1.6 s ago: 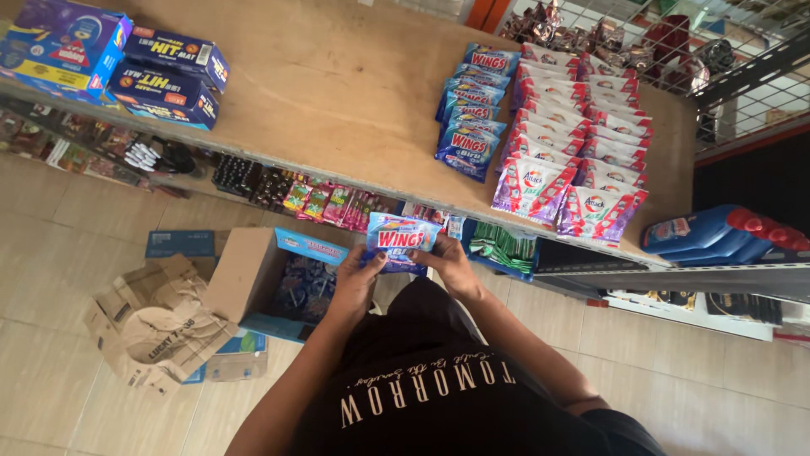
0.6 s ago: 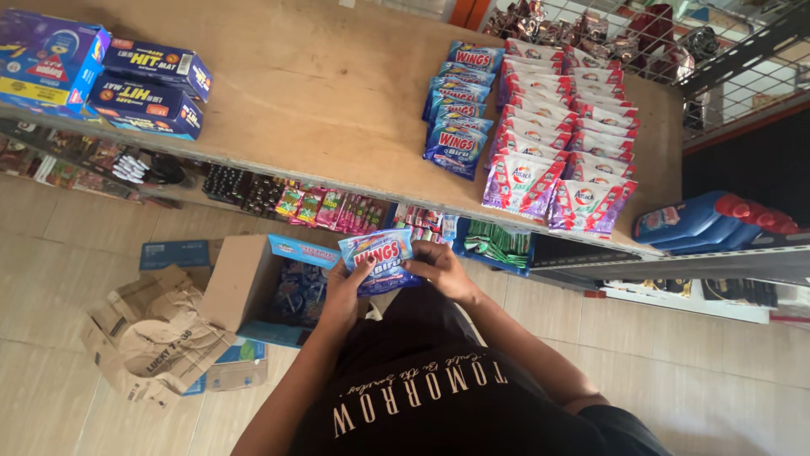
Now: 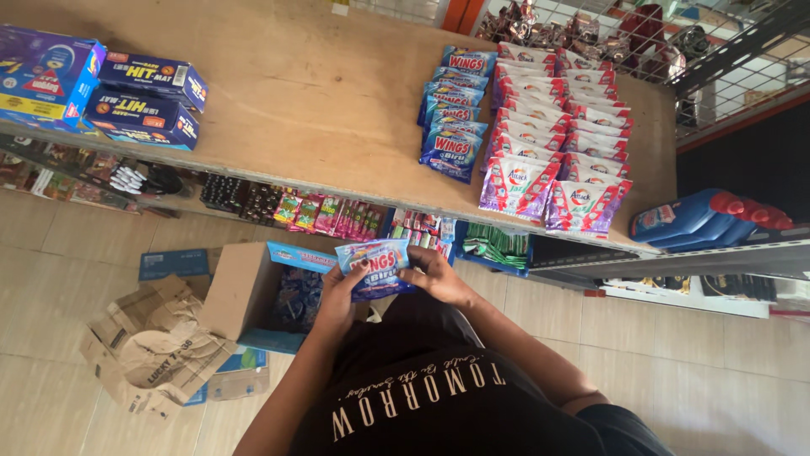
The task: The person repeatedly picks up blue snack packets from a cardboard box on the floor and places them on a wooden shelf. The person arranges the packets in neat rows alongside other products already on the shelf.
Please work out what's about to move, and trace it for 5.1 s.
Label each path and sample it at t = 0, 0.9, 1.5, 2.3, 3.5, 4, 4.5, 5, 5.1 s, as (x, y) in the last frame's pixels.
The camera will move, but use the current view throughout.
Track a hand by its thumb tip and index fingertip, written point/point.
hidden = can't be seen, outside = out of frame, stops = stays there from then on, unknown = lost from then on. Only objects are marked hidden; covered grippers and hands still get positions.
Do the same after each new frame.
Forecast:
blue Wings packet: (376, 269) (453, 161) (454, 154) (470, 165) stops
left hand: (366, 265)/(369, 255) (367, 267)/(369, 254) (365, 265)/(370, 256) (390, 272)/(391, 265) (360, 353)/(352, 359) (339, 337)/(337, 336) (330, 315)/(322, 312) stops
right hand: (399, 274)/(393, 261) (446, 179)/(467, 147) (415, 191)/(426, 159) (392, 269)/(381, 245) (354, 324)/(335, 317) (327, 308)/(310, 295) (319, 289)/(308, 261) (308, 281)/(300, 256) (309, 282)/(299, 259)

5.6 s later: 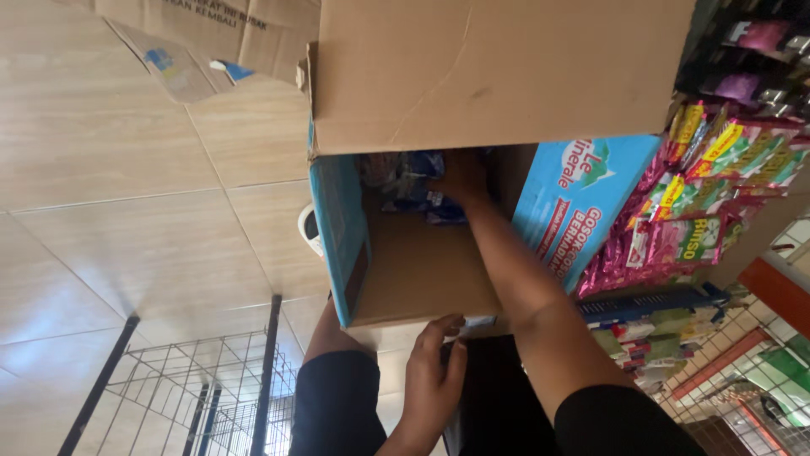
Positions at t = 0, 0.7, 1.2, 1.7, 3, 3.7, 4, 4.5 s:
white Ekonomi packet: hidden (461, 292) outside hidden hidden outside outside hidden
bunch of blue Wings packets: (425, 187) (410, 228) outside hidden hidden outside outside outside
left hand: (458, 343)/(455, 317) (410, 385)/(404, 357) outside unknown
right hand: (427, 188)/(440, 139) (438, 242)/(439, 204) outside unknown

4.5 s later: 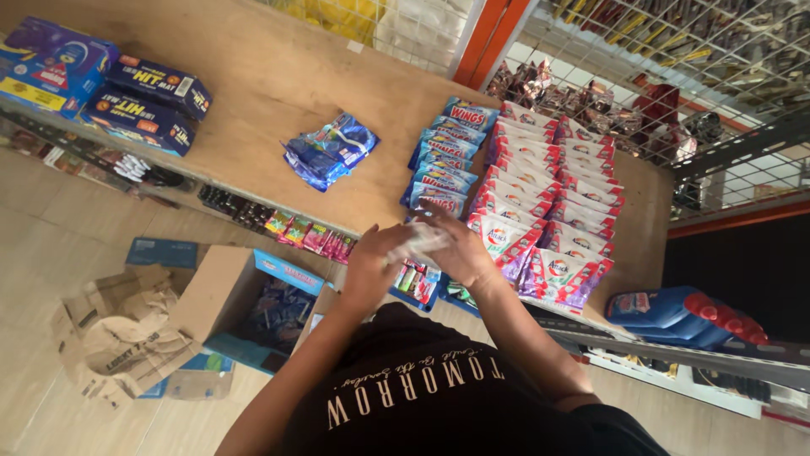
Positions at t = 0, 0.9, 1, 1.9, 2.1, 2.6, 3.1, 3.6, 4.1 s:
white Ekonomi packet: (418, 242) (409, 240) (409, 243) (431, 214) (428, 215) (427, 215) (435, 198) (440, 195) (445, 193)
left hand: (405, 253)/(411, 233) (407, 269)/(411, 258) (408, 271)/(412, 261) (399, 284)/(393, 267) (394, 283)/(389, 268) (395, 284)/(391, 271) (390, 285)/(385, 272) (374, 291)/(369, 278) (359, 302)/(356, 290)
right hand: (440, 219)/(421, 205) (425, 257)/(415, 243) (424, 258)/(415, 243) (439, 223)/(454, 193) (438, 228)/(453, 200) (423, 234)/(417, 205) (426, 217)/(421, 187) (403, 199)/(399, 167) (348, 167)/(351, 154)

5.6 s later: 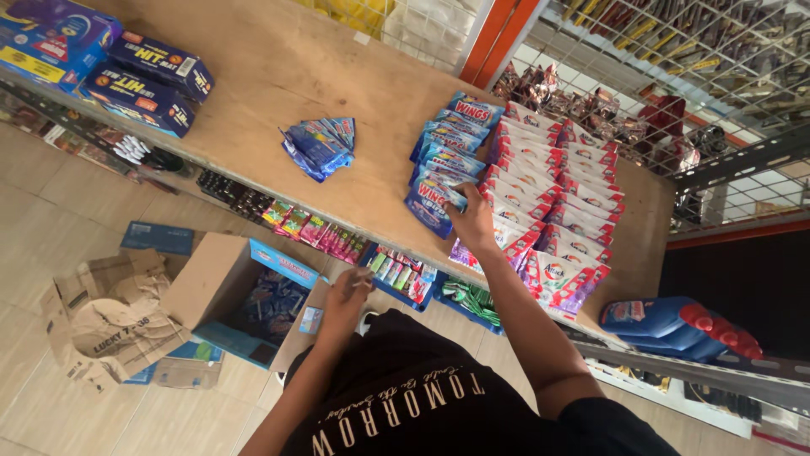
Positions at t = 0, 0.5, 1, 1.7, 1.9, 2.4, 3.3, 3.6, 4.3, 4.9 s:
blue Wings packet: hidden hidden hidden (330, 168) (343, 219) (375, 280) (424, 212) (424, 216) (429, 205) (435, 185)
left hand: (367, 284)/(368, 272) (367, 289)/(370, 278) (358, 286)/(360, 274) (341, 280)/(343, 268) (344, 266)/(340, 251) (363, 293)/(361, 289) (397, 312)/(382, 275) stops
right hand: (444, 205)/(454, 189) (425, 228)/(412, 210) (368, 201)/(361, 178) (362, 156)/(356, 156) (385, 212)/(375, 211) (390, 289)/(383, 249) (434, 225)/(447, 196) (424, 238)/(424, 221) (426, 223)/(422, 201) (422, 199)/(427, 171)

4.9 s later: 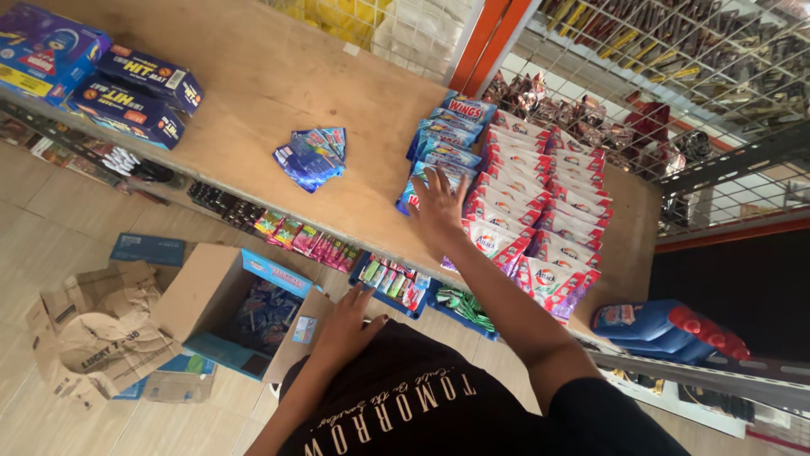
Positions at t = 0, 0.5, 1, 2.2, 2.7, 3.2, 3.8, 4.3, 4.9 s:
bunch of blue Wings packets: (310, 157) (310, 157) (310, 157) (310, 157) (310, 157) (298, 147) (273, 230) (240, 337) (202, 373)
left hand: (383, 320)/(369, 288) (383, 316)/(367, 284) (384, 314)/(371, 283) (385, 320)/(371, 288) (369, 321)/(354, 294) (297, 348)/(280, 328) (251, 352)/(234, 327) (229, 368)/(203, 332) (201, 374)/(215, 368)
right hand: (410, 208)/(415, 179) (399, 160)/(419, 141) (399, 155)/(414, 135) (461, 147)/(462, 135) (370, 158)/(375, 143) (300, 160)/(327, 138) (276, 252)/(281, 226) (228, 369)/(249, 342) (181, 428)/(190, 395)

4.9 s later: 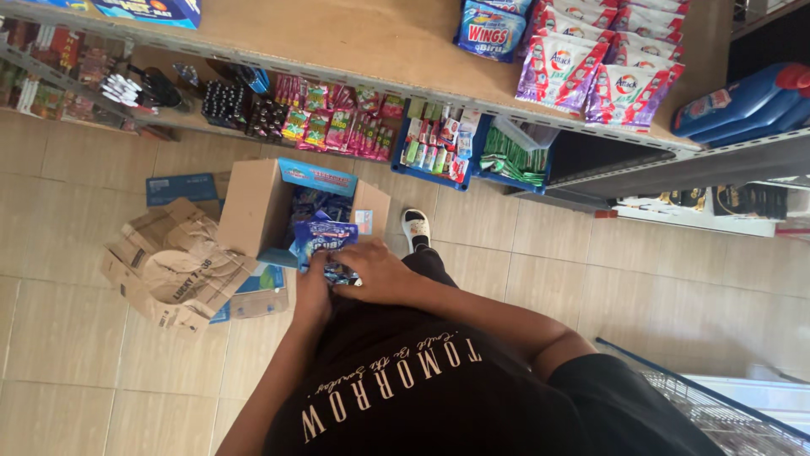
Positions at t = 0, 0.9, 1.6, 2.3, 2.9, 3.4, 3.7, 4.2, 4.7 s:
bunch of blue Wings packets: (325, 248) (350, 248) (362, 262) (362, 273) (384, 217) (422, 159) (424, 148) (439, 148) (436, 149)
blue Wings packet: hidden hidden (356, 226) (368, 235) (444, 140) (504, 21) (501, 22) (491, 21) (493, 27)
left hand: (321, 253)/(329, 247) (346, 250)/(346, 243) (355, 253)/(357, 246) (362, 262)/(363, 254) (385, 220)/(382, 211) (412, 165)/(402, 153) (416, 159)/(407, 149) (434, 156)/(429, 148) (428, 158)/(424, 149)
right hand: (338, 287)/(334, 258) (381, 245)/(377, 231) (377, 231)/(378, 222) (380, 234)/(381, 221) (464, 153)/(462, 135) (517, 36)/(518, 16) (508, 48)/(501, 48) (511, 28)/(479, 46) (466, 85)/(472, 36)

